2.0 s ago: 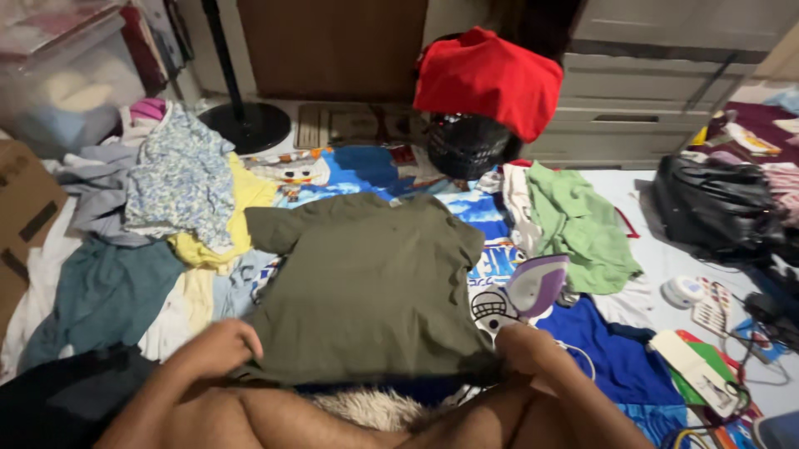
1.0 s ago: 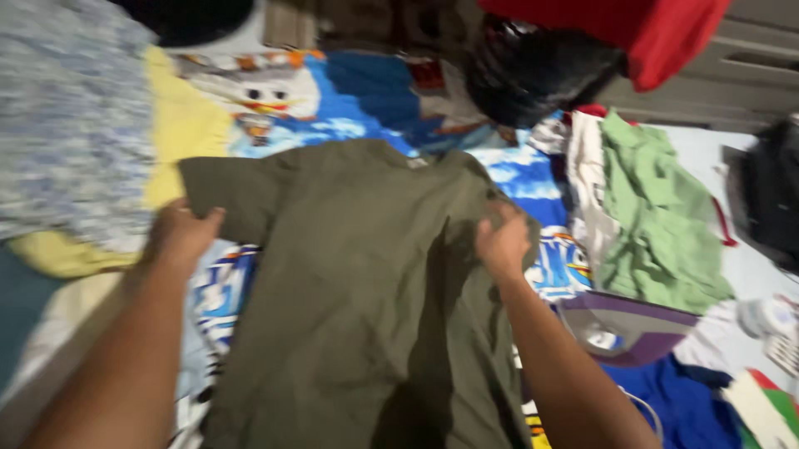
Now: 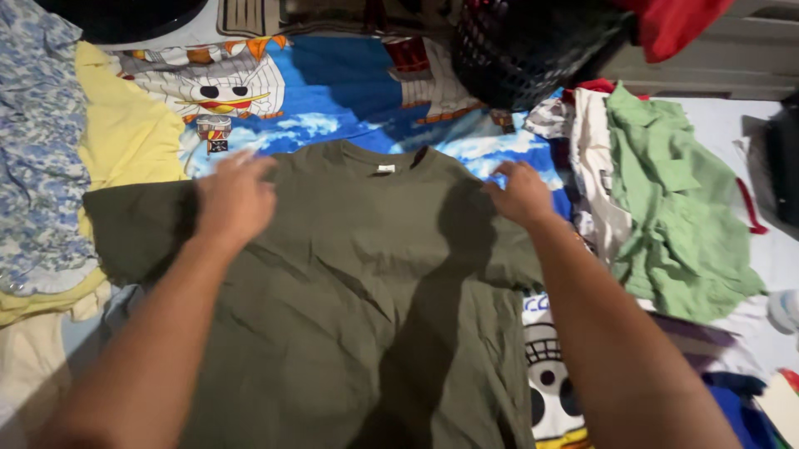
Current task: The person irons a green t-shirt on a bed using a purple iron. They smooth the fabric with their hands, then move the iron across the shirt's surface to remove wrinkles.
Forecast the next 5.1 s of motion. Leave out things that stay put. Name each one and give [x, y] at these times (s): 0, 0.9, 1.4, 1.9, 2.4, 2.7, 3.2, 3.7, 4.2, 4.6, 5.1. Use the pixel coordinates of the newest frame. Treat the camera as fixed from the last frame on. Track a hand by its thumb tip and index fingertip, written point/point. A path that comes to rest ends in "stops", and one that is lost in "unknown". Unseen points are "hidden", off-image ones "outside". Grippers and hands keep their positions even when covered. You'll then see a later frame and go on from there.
olive green t-shirt: [362, 331] [345, 326] [346, 316] [344, 310] [357, 296] [352, 299] [362, 311] [359, 308] [359, 308] [370, 307] [362, 316]
purple and white iron: [687, 339] [687, 339] [687, 339] [687, 339] [687, 339] [687, 339] [687, 339] [642, 337] [701, 377] [706, 392] [706, 392]
left hand: [270, 190]/[272, 161] [417, 274]/[406, 228] [405, 271]/[402, 231] [410, 255]/[404, 227] [505, 184]/[508, 179] [508, 182]/[511, 165] [548, 261]/[543, 228] [506, 278]/[515, 252] [523, 278]/[534, 251] [554, 296]/[554, 291] [530, 339]/[535, 323]
right hand: [487, 186]/[495, 176] [533, 248]/[542, 250] [590, 209]/[596, 203] [555, 232]/[571, 214] [515, 254]/[551, 238] [533, 247]/[576, 240] [572, 245]/[576, 209] [652, 374]/[672, 388] [709, 413]/[717, 415] outside [568, 244]/[564, 240]

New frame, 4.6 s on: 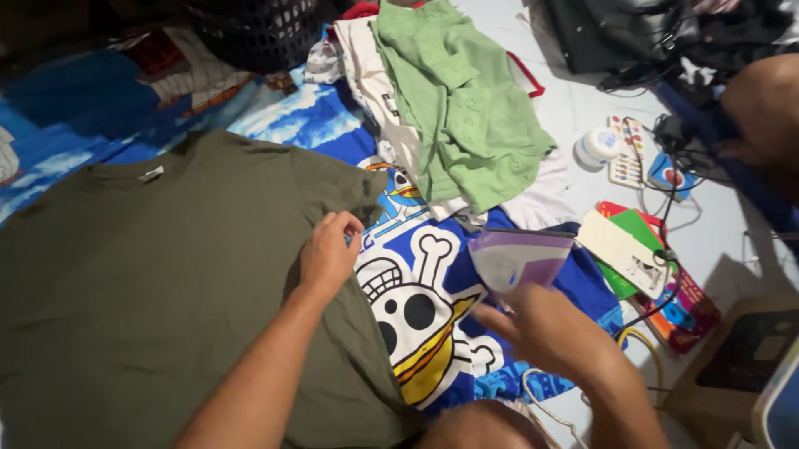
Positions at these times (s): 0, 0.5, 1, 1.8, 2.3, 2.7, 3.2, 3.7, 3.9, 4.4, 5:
olive green t-shirt: [169, 331] [176, 340] [164, 335] [162, 323] [169, 313] [166, 307] [157, 319] [157, 319] [190, 325] [189, 350] [204, 325]
left hand: [358, 235]/[355, 231] [354, 285]/[352, 268] [355, 232]/[357, 209] [335, 186]/[338, 180] [275, 157]/[264, 124] [106, 170]/[108, 144] [19, 179]/outside outside outside outside outside
right hand: [492, 320]/[512, 327] [375, 177]/[374, 175] [375, 157]/[374, 174] [374, 163]/[386, 133] [339, 179]/[351, 151] [308, 157]/[323, 128] [170, 156]/[167, 115] [160, 212]/[143, 169] [199, 256]/[180, 215] [335, 421]/[335, 393] [376, 438]/[388, 406]

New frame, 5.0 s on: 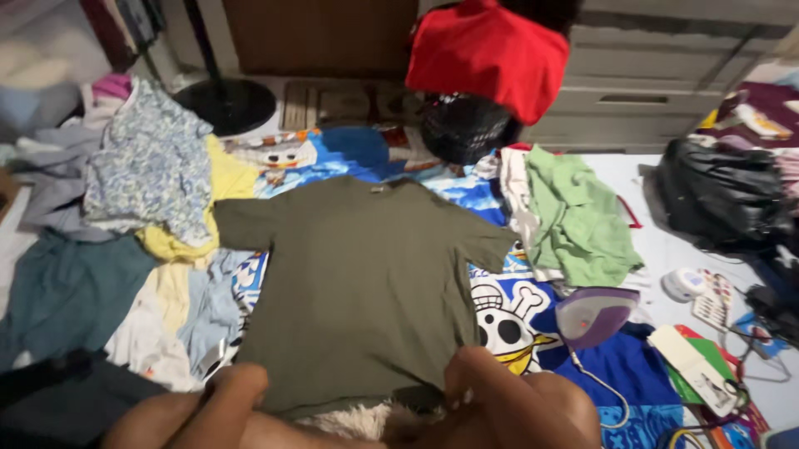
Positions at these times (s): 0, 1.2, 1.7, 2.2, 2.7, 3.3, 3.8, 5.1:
purple and white iron: [594, 316] [468, 256] [376, 281] [377, 257] [373, 243] [352, 216] [355, 228] [353, 232]
left hand: [249, 409]/[246, 407] [359, 362]/[365, 347] [315, 318]/[288, 276] [309, 291]/[293, 254] [307, 271]/[290, 235] [305, 272]/[285, 235] [262, 244]/[244, 220] [342, 225]/[337, 218]
right hand: [447, 406]/[460, 397] [465, 260]/[482, 251] [355, 263]/[377, 258] [357, 239]/[380, 245] [353, 228]/[375, 231] [328, 199]/[356, 182] [340, 205]/[361, 204] [355, 212]/[363, 211]

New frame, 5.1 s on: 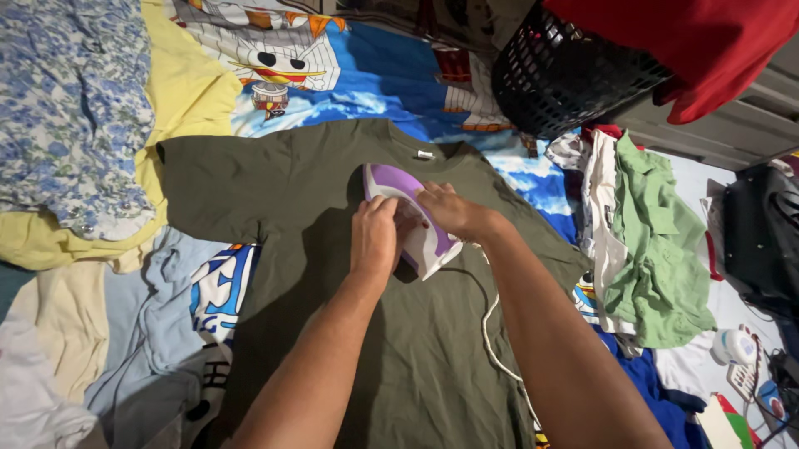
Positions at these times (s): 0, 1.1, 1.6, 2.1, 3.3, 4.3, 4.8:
purple and white iron: [411, 221] [327, 200] [308, 190] [290, 193] [288, 206] [277, 223] [288, 217]
left hand: [408, 219]/[402, 206] [168, 127]/[149, 122] [183, 170]/[141, 163] [192, 173]/[154, 176] [168, 207]/[150, 203] [194, 247]/[184, 258] [186, 160]/[136, 122]
right hand: [425, 195]/[426, 187] [313, 181]/[341, 162] [287, 161]/[320, 147] [268, 165]/[306, 158] [264, 179]/[298, 166] [284, 223]/[285, 192] [275, 202]/[299, 178]

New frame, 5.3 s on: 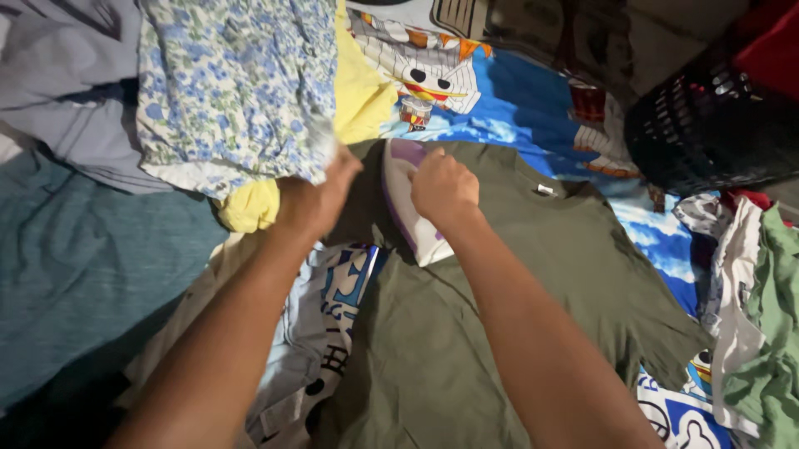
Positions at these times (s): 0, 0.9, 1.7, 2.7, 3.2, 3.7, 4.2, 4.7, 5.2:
purple and white iron: [416, 202] [389, 206] [374, 218] [453, 228] [491, 183] [452, 220] [539, 237] [463, 259] [472, 187]
left hand: [352, 170]/[344, 157] [327, 198]/[287, 165] [305, 211]/[304, 204] [378, 208]/[378, 166] [382, 181]/[374, 135] [383, 213]/[352, 149] [387, 209]/[355, 151] [420, 260]/[389, 173] [419, 260]/[389, 174]
right hand: [410, 174]/[440, 165] [379, 183]/[407, 177] [362, 190]/[390, 180] [456, 209]/[481, 197] [490, 158]/[518, 142] [451, 205]/[477, 189] [530, 215]/[562, 197] [459, 235]/[480, 199] [471, 155]/[495, 127]

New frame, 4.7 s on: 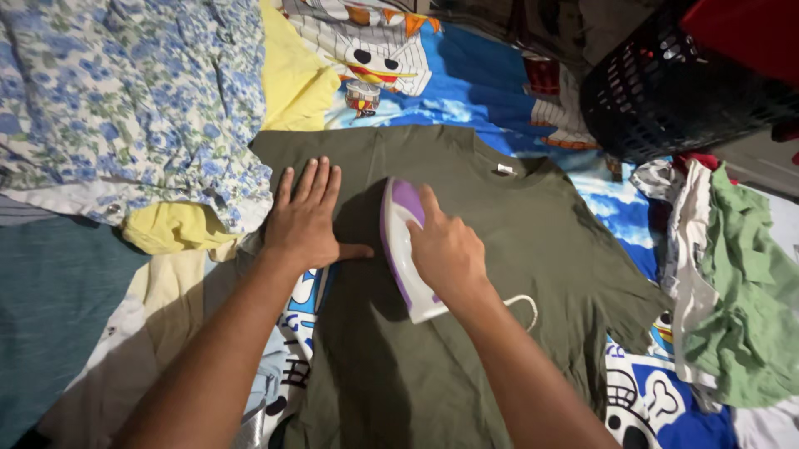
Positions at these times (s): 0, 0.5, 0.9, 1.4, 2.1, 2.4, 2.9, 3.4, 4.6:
purple and white iron: [415, 249] [421, 173] [423, 231] [406, 195] [517, 230] [482, 237] [480, 237] [498, 240] [470, 173]
left hand: [372, 254]/[331, 165] [370, 255]/[330, 166] [354, 229]/[330, 164] [348, 210]/[331, 161] [362, 200]/[353, 156] [393, 222]/[395, 181] [369, 148]/[365, 113] [422, 209]/[416, 161] [406, 215]/[394, 161]
right hand: [408, 225]/[427, 186] [417, 140]/[439, 109] [420, 204]/[441, 163] [400, 162]/[420, 125] [513, 207]/[534, 172] [482, 215]/[499, 179] [479, 215]/[498, 180] [498, 217]/[518, 185] [471, 142]/[491, 109]

